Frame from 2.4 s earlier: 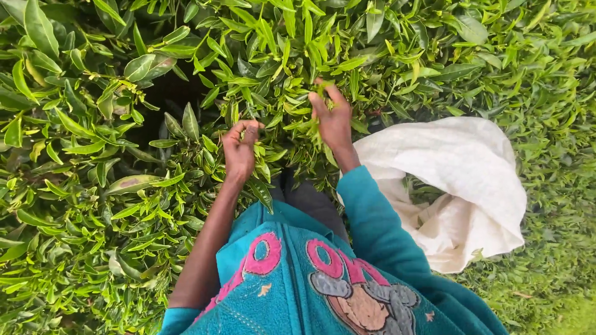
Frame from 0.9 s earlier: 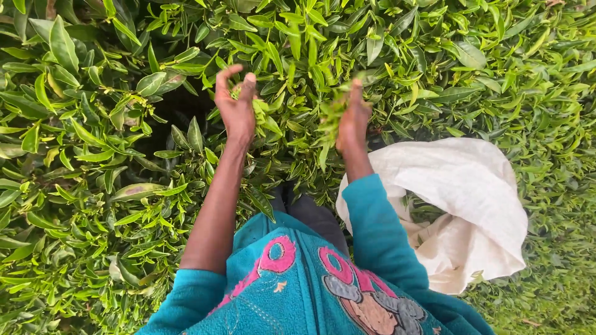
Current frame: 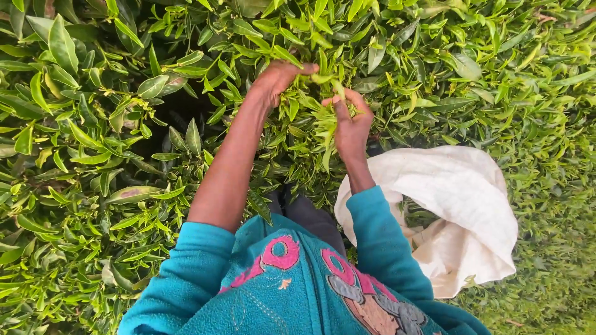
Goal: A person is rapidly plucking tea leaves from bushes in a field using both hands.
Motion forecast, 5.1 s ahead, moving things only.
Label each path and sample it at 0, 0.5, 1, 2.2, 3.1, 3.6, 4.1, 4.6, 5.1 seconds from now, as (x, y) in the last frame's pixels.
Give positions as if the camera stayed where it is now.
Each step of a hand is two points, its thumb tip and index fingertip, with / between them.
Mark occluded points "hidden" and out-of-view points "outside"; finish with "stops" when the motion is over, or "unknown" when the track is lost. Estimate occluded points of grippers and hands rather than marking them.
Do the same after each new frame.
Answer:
bunch of plucked tea leaves: (291, 97) (270, 99) (273, 119) (226, 117) (232, 21) (223, 42) (244, 34) (266, 26) (288, 18)
bunch of plucked tea leaves: (328, 123) (298, 98) (298, 73) (270, 56) (263, 38) (302, 40) (330, 33) (344, 56) (357, 36)
left hand: (320, 68)/(292, 68) (251, 67)/(260, 61) (257, 88)/(267, 94) (215, 84)/(221, 89) outside outside/(225, 20) (286, 39)/(270, 31) (278, 35)/(271, 36) outside
right hand: (335, 97)/(332, 91) (304, 75)/(309, 82) (306, 31)/(303, 32) (281, 34)/(274, 36) (296, 8)/(281, 16) outside/(328, 20) (351, 22)/(349, 14) (362, 43)/(360, 39) (380, 0)/(379, 6)

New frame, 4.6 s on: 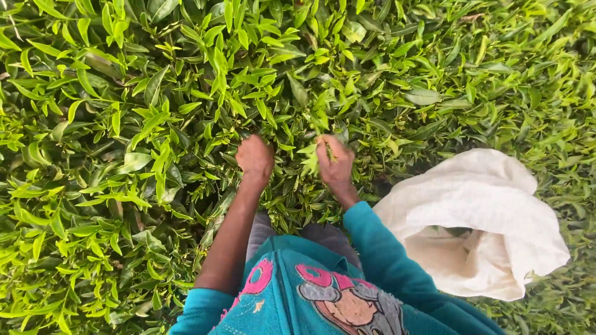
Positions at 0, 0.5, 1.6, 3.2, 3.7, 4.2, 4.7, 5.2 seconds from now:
bunch of plucked tea leaves: (250, 173) (261, 162) (271, 134) (267, 73) (272, 106) (267, 81) (301, 54) (294, 88)
bunch of plucked tea leaves: (312, 156) (313, 140) (322, 123) (304, 71) (300, 65) (309, 74) (314, 51) (316, 24)
left hand: (266, 150)/(262, 153) (238, 141)/(252, 140) (255, 116)/(268, 116) (250, 59)/(247, 65) (252, 69)/(265, 77) (258, 41)/(273, 41) (297, 10)/(292, 23) (282, 54)/(290, 65)
right hand: (320, 142)/(318, 139) (316, 112)/(319, 111) (332, 97)/(331, 106) (321, 36)/(318, 45) (322, 32)/(317, 33) (326, 43)/(322, 57) (327, 35)/(330, 19) outside/(335, 10)

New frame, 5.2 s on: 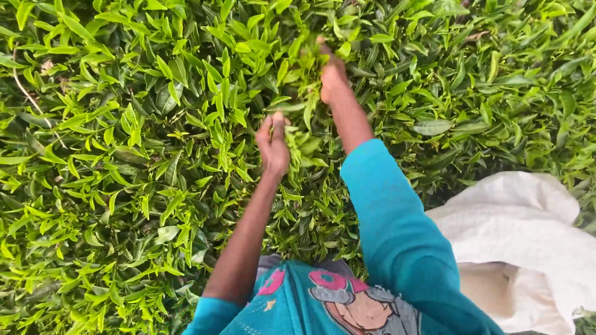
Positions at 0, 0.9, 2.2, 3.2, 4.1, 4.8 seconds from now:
bunch of plucked tea leaves: (296, 147) (296, 103) (270, 212) (246, 117) (224, 184) (235, 177)
bunch of plucked tea leaves: (310, 79) (310, 90) (269, 131) (264, 129) (254, 139) (246, 125)
left hand: (280, 118)/(290, 125) (295, 58)/(286, 79) (261, 184)/(270, 187) (232, 64)/(242, 79) (198, 163)/(211, 163) (222, 147)/(229, 153)
right hand: (330, 43)/(327, 60) (309, 59)/(309, 75) (249, 89)/(277, 89) (261, 95)/(262, 105) (242, 100)/(248, 108) (245, 96)/(247, 89)

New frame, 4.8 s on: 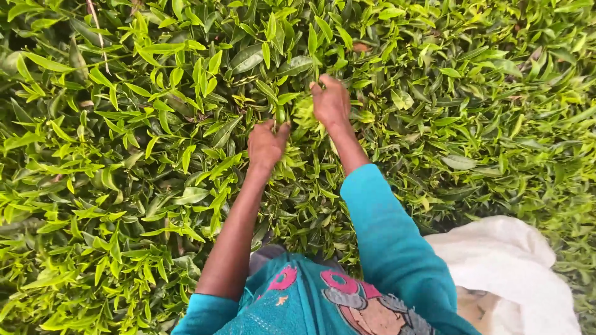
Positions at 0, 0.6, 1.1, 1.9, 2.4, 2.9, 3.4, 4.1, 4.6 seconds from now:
bunch of plucked tea leaves: (288, 158) (268, 197) (280, 171) (269, 185) (276, 187) (287, 219) (262, 220) (265, 208) (265, 247)
bunch of plucked tea leaves: (305, 112) (317, 101) (297, 152) (301, 185) (322, 231) (301, 163) (267, 190) (246, 174) (257, 181)
left hand: (286, 126)/(287, 133) (261, 163)/(266, 170) (258, 140)/(262, 136) (255, 153)/(265, 162) (262, 155)/(274, 163) (281, 190)/(290, 197) (235, 207)/(246, 200) (239, 193)/(244, 188) (246, 223)/(254, 221)
right hand: (317, 85)/(318, 79) (327, 64)/(336, 59) (295, 118)/(294, 127) (294, 165)/(301, 140) (330, 191)/(315, 204) (302, 132)/(301, 139) (263, 162)/(263, 171) (242, 151)/(245, 152) (246, 161)/(245, 158)

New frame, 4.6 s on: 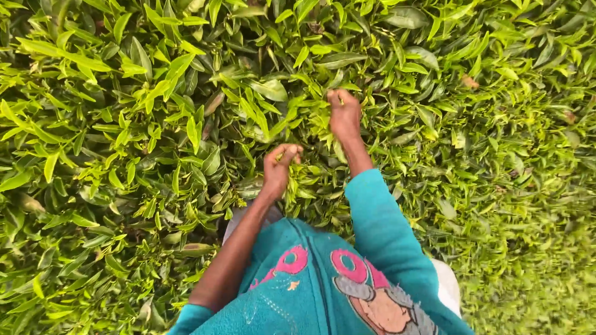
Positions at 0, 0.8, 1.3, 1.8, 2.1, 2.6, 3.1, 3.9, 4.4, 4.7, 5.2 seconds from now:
bunch of plucked tea leaves: (294, 181) (305, 161) (284, 176) (291, 146) (295, 127) (295, 145) (295, 162) (237, 144) (242, 159) (233, 187) (214, 178)
bunch of plucked tea leaves: (322, 121) (330, 121) (294, 136) (333, 153) (323, 96) (313, 94) (304, 72) (261, 137) (262, 139) (263, 158) (268, 144)
left hand: (293, 149)/(301, 152) (280, 126)/(293, 129) (271, 143)/(282, 150) (295, 82)/(296, 82) (288, 97)/(292, 98) (299, 86)/(301, 79) (288, 125)/(303, 135) (205, 103)/(228, 122) (228, 122)/(242, 127) (215, 153)/(226, 153) (173, 141)/(196, 136)
right hand: (332, 97)/(327, 95) (334, 85)/(331, 97) (294, 114)/(291, 98) (353, 106)/(332, 124) (335, 62)/(330, 67) (318, 60)/(320, 75) (305, 36)/(315, 16) (245, 108)/(246, 115) (258, 113)/(253, 97) (248, 123)/(248, 131) (252, 101)/(254, 109)

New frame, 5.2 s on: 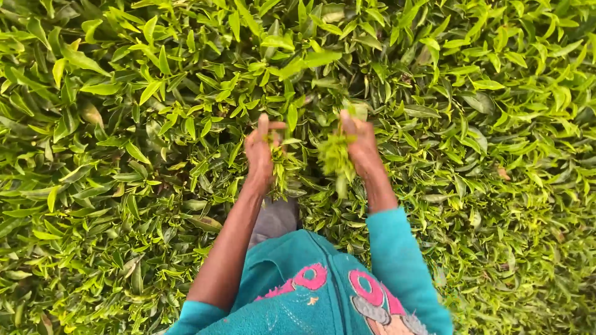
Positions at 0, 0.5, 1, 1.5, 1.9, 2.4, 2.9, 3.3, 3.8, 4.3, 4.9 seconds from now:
bunch of plucked tea leaves: (282, 166) (295, 181) (224, 188) (224, 151) (207, 162) (205, 169) (182, 167) (132, 119) (162, 71) (156, 46) (176, 8)
bunch of plucked tea leaves: (336, 155) (317, 204) (240, 142) (231, 132) (226, 134) (219, 134) (169, 110) (164, 93) (208, 121) (225, 121) (253, 128)
left hand: (265, 119)/(282, 123) (290, 152)/(293, 147) (208, 161)/(216, 166) (204, 127)/(216, 126) (169, 115)/(207, 128) (167, 136)/(190, 144) (156, 142)/(171, 144) (94, 87)/(115, 98) (174, 38)/(176, 46) (181, 4)/(175, 31) outside
right hand: (343, 114)/(336, 121) (324, 164)/(320, 166) (250, 117)/(255, 127) (237, 90)/(236, 108) (235, 104)/(232, 108) (225, 104)/(220, 102) (173, 67)/(163, 90) (170, 50)/(164, 74) (216, 96)/(213, 102) (242, 97)/(236, 104) (273, 108)/(265, 113)

